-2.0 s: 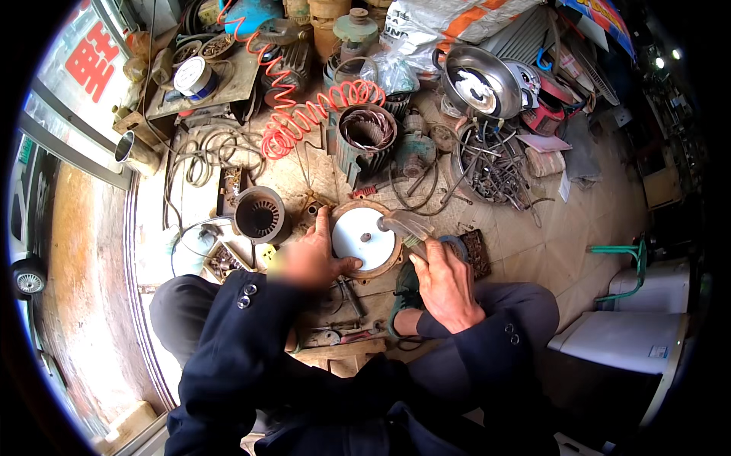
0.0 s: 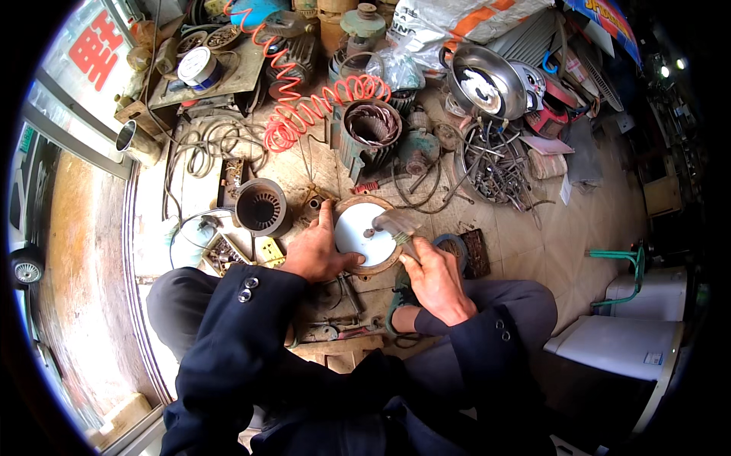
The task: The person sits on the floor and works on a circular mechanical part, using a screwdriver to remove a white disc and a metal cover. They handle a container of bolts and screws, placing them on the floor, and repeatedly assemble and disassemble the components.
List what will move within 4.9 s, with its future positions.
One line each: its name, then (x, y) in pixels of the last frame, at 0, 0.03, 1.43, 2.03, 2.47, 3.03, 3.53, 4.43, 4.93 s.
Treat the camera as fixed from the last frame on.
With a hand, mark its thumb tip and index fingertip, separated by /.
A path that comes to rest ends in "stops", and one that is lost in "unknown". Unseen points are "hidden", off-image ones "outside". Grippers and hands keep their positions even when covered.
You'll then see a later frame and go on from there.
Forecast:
hammer: (401, 233) (401, 231) (350, 320) stops
left hand: (360, 261)/(322, 202) (357, 260)/(321, 201) (245, 219)/(229, 189) (329, 333)/(324, 324) (362, 330)/(355, 326) (372, 338)/(365, 331) (372, 332)/(365, 326) (369, 328)/(363, 321) (365, 329)/(358, 321)
right hand: (408, 255)/(412, 246) (410, 253)/(414, 245) (458, 184)/(469, 182) (444, 194)/(456, 193) (453, 206)/(464, 197) (429, 217)/(439, 204) (425, 221)/(435, 208) (418, 231)/(429, 220) (394, 240)/(397, 222)

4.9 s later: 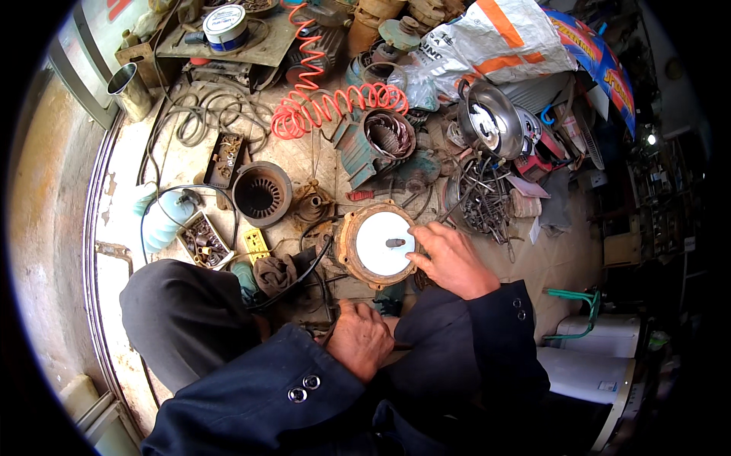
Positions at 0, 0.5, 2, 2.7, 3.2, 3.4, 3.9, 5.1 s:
left hand: (371, 338)/(361, 330) (364, 340)/(356, 331) (362, 332)/(354, 327) (350, 337)/(341, 332) (335, 333)/(325, 330) (347, 332)/(342, 322) (352, 297)/(351, 280) (349, 302)/(358, 276)
right hand: (414, 254)/(419, 237) (400, 252)/(406, 244) (394, 252)/(398, 245) (408, 261)/(418, 252) (405, 261)/(413, 252) (407, 260)/(412, 250) (475, 221)/(478, 212) (426, 288)/(431, 294)

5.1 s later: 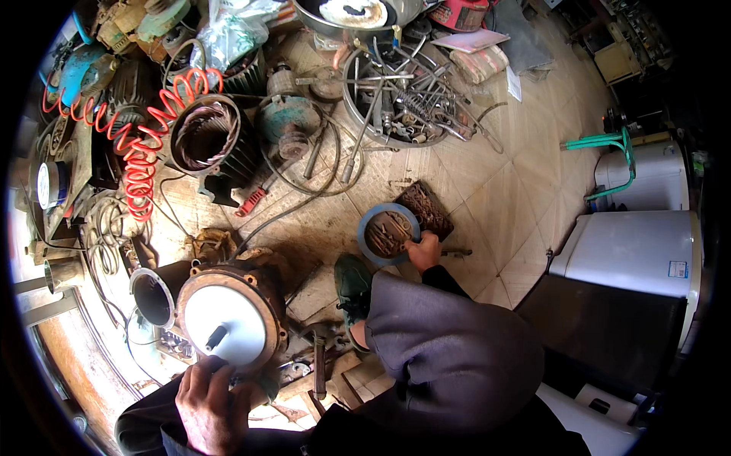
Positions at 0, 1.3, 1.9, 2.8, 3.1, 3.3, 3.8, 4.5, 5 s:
blue-rimmed round tray of bolts: (388, 234) (209, 370) (101, 360) (96, 366) (93, 369) (90, 372) (112, 380) (244, 379) (308, 380)
thin rusty metal pin: hidden hidden (207, 311) (207, 311) (210, 298) (209, 297) (188, 293) hidden hidden
left hand: (246, 394)/(230, 371) (150, 383)/(179, 348) (87, 394)/(89, 357) (86, 398)/(89, 358) (86, 399)/(89, 361) (84, 399)/(88, 362) (95, 396)/(107, 364) (182, 388)/(205, 359) (256, 386)/(273, 353)
right hand: (408, 240)/(419, 242) (231, 364)/(257, 341) (237, 314)/(244, 299) (230, 296)/(234, 277) (229, 288)/(237, 272) (229, 288)/(237, 272) (226, 282)/(227, 268) (456, 198)/(445, 192) (459, 200)/(451, 188)

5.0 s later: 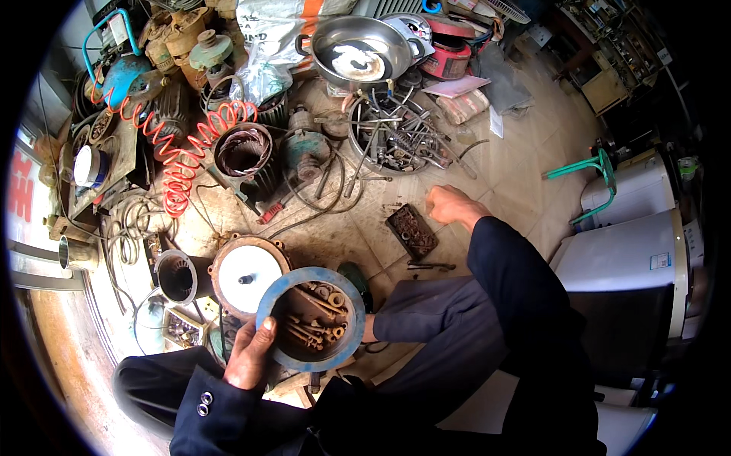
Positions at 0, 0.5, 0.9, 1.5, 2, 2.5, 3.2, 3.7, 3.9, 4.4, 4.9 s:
blue-rimmed round tray of bolts: (311, 319) (325, 302) (315, 297) (351, 222) (349, 227) (361, 245) (363, 238) stops
rusty round metal cover: hidden hidden hidden hidden hidden hidden hidden (193, 379) (193, 379) (200, 381) (168, 404)
left hand: (268, 320)/(283, 308) (273, 307)/(296, 304) (266, 303)/(291, 298) (334, 361)/(334, 344) (309, 365)/(306, 343) (298, 362)/(293, 343) unknown
right hand: (437, 211)/(432, 204) (358, 267)/(361, 258) (349, 273)/(365, 271) (402, 196)/(401, 198) (380, 224)/(380, 225) (384, 256)/(382, 256) (429, 190)/(431, 194) (397, 174)/(394, 160) (384, 187)/(384, 174) (346, 205)/(356, 192) (325, 215)/(332, 198)

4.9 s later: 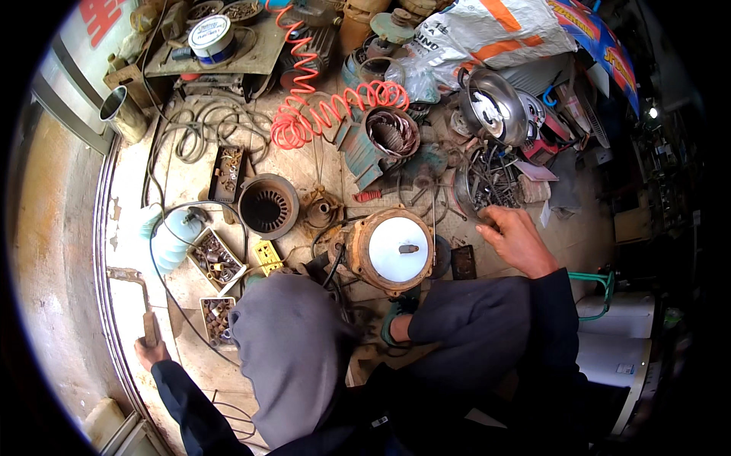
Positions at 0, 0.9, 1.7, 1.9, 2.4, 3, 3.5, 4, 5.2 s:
rusty round metal cover: (151, 331) (467, 243) (430, 250) (420, 249) (414, 250) (408, 250) (405, 248) (421, 251) (414, 249)
left hand: (156, 340)/(146, 339) (372, 213)/(362, 178) (366, 222)/(356, 213) (358, 224)/(346, 210) (354, 224)/(341, 210) (356, 214)/(350, 205) (359, 206)/(349, 193) (358, 284)/(358, 202) (351, 274)/(361, 204)
right hand: (483, 229)/(488, 219) (522, 228)/(477, 208) (444, 250)/(444, 247) (436, 251)/(438, 248) (426, 253)/(430, 254) (423, 251)/(431, 256) (423, 258)/(434, 268) (413, 288)/(429, 218) (429, 265)/(425, 213)

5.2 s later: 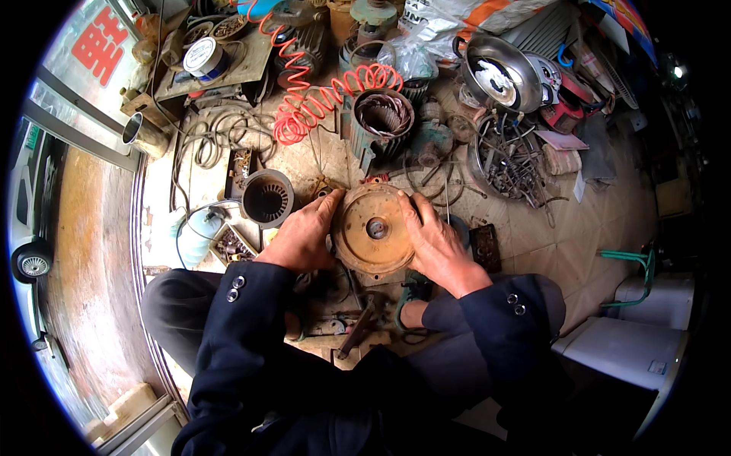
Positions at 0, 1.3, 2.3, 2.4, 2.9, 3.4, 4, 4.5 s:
rusty round metal cover: (376, 228) (387, 225) (375, 229) (378, 227) (305, 180) (144, 312) (223, 356) hidden
left hand: (335, 257)/(338, 189) (357, 259)/(344, 189) (348, 260)/(341, 197) (352, 247)/(343, 197) (235, 243)/(211, 124) (130, 330)/(124, 322) (229, 364)/(225, 363) (238, 363)/(238, 362)
right hand: (420, 246)/(404, 191) (402, 259)/(403, 185) (422, 244)/(401, 188) (423, 245)/(401, 187) (385, 195)/(358, 90) (465, 180)/(501, 129) (459, 223)/(469, 187) (451, 232)/(460, 200)

